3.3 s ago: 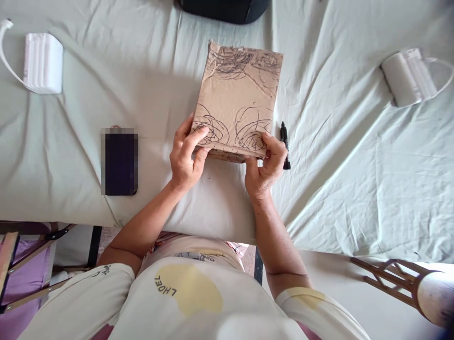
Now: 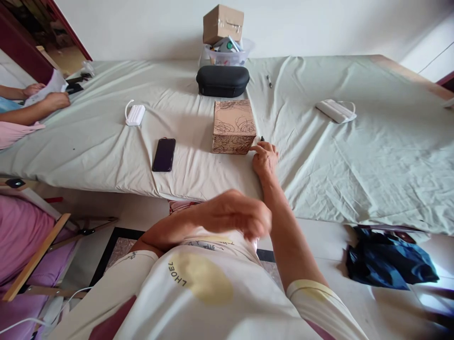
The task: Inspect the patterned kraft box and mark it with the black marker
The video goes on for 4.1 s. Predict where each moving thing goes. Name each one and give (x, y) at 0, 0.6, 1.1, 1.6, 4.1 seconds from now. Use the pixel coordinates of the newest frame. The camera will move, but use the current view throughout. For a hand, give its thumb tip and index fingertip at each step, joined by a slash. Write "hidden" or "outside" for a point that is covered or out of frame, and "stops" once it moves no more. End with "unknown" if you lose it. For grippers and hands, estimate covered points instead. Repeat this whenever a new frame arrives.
black marker: (262, 141) (263, 140) (264, 142) (265, 142) (264, 150)
right hand: (257, 155)/(248, 149) (261, 150)/(255, 145) (265, 149)/(261, 141) (266, 148)/(262, 142) unknown

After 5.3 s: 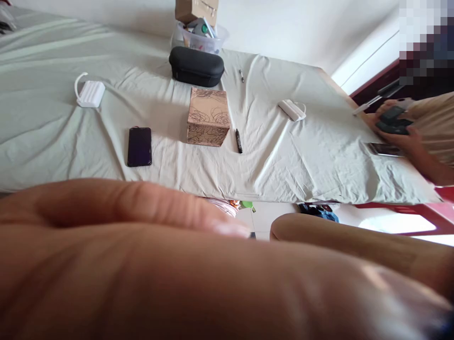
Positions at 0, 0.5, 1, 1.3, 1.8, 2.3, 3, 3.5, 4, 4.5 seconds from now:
patterned kraft cardboard box: (208, 117) (208, 117) (207, 117) (209, 117) (201, 110) (208, 115) (219, 115) (209, 114) (208, 116) (213, 116)

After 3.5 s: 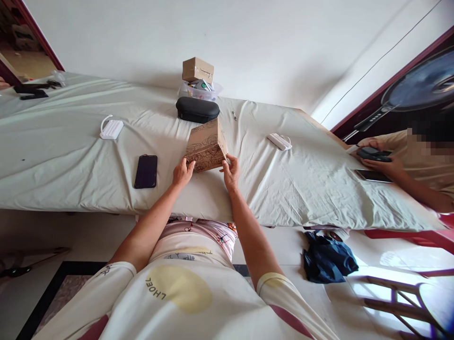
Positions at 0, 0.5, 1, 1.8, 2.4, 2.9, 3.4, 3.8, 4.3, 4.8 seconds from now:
left hand: (194, 160)/(190, 164) (196, 163)/(187, 149) (197, 165)/(193, 150) (197, 166)/(194, 161) (191, 160)/(191, 158) (188, 158)/(190, 153) (199, 165)/(189, 160) (197, 164)/(186, 150) (196, 163)/(187, 149) (198, 167)/(191, 150)
right hand: (223, 159)/(224, 155) (212, 165)/(216, 169) (221, 162)/(226, 151) (214, 164)/(218, 161) (210, 166)/(214, 163) (222, 161)/(227, 152) (220, 161)/(222, 159) (210, 166)/(217, 167) (211, 165)/(217, 167) (222, 162)/(228, 152)

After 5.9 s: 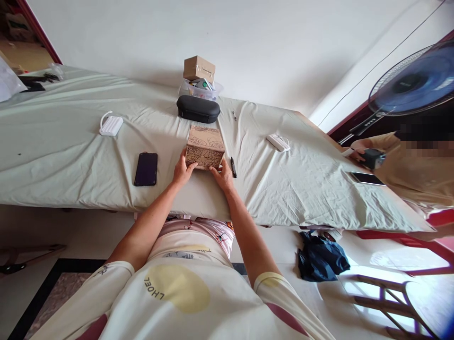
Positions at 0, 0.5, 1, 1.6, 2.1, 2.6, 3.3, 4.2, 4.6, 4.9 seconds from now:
left hand: (196, 162)/(186, 147) (194, 160)/(184, 146) (192, 163)/(188, 150) (205, 170)/(196, 152) (194, 161)/(194, 153) (187, 158)/(180, 146) (193, 162)/(179, 149) (191, 157)/(177, 148) (185, 156)/(178, 152) (184, 160)/(179, 154)
right hand: (208, 166)/(216, 156) (211, 165)/(214, 161) (218, 166)/(219, 155) (202, 171)/(198, 159) (225, 162)/(228, 150) (218, 166)/(227, 151) (215, 163)/(233, 150) (227, 161)/(235, 151) (226, 160)/(228, 154) (219, 164)/(224, 155)

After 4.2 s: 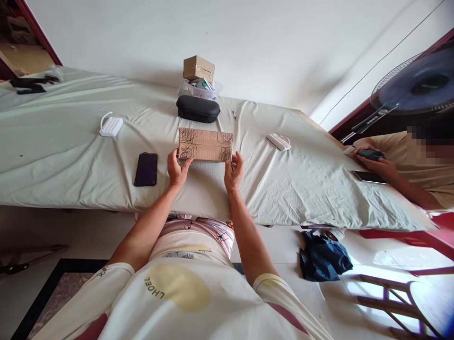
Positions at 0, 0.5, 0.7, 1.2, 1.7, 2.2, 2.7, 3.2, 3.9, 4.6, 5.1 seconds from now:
left hand: (191, 157)/(177, 148) (185, 156)/(178, 152) (184, 160)/(179, 154) (184, 160)/(176, 149) (199, 164)/(195, 155) (195, 163)/(194, 153) (192, 165)/(194, 151) (191, 166)/(192, 150) (187, 166)/(185, 156) (185, 162)/(184, 154) (186, 160)/(186, 153)
right hand: (227, 161)/(234, 150) (226, 160)/(228, 154) (219, 163)/(224, 154) (221, 164)/(227, 154) (215, 161)/(226, 156) (228, 161)/(226, 157) (204, 168)/(202, 155) (223, 164)/(227, 151) (219, 168)/(231, 152) (221, 164)/(233, 151) (234, 163)/(236, 152)

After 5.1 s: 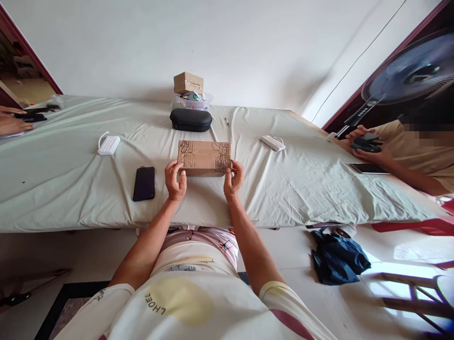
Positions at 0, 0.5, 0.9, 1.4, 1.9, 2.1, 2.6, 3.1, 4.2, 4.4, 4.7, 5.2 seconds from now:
left hand: (181, 171)/(181, 164) (188, 168)/(182, 152) (189, 167)/(185, 151) (187, 169)/(182, 152) (186, 174)/(180, 155) (186, 173)/(180, 155) (185, 174)/(178, 155) (184, 172)/(175, 156) (182, 169)/(171, 156) (182, 169)/(176, 158) (189, 170)/(184, 160) (192, 173)/(194, 164)
right hand: (229, 170)/(230, 159) (219, 167)/(226, 151) (207, 161)/(213, 148) (209, 162)/(213, 148) (216, 173)/(223, 158) (217, 173)/(223, 159) (217, 174)/(222, 160) (218, 174)/(221, 162) (215, 168)/(223, 159) (221, 165)/(224, 158) (219, 166)/(220, 157) (209, 170)/(209, 159)

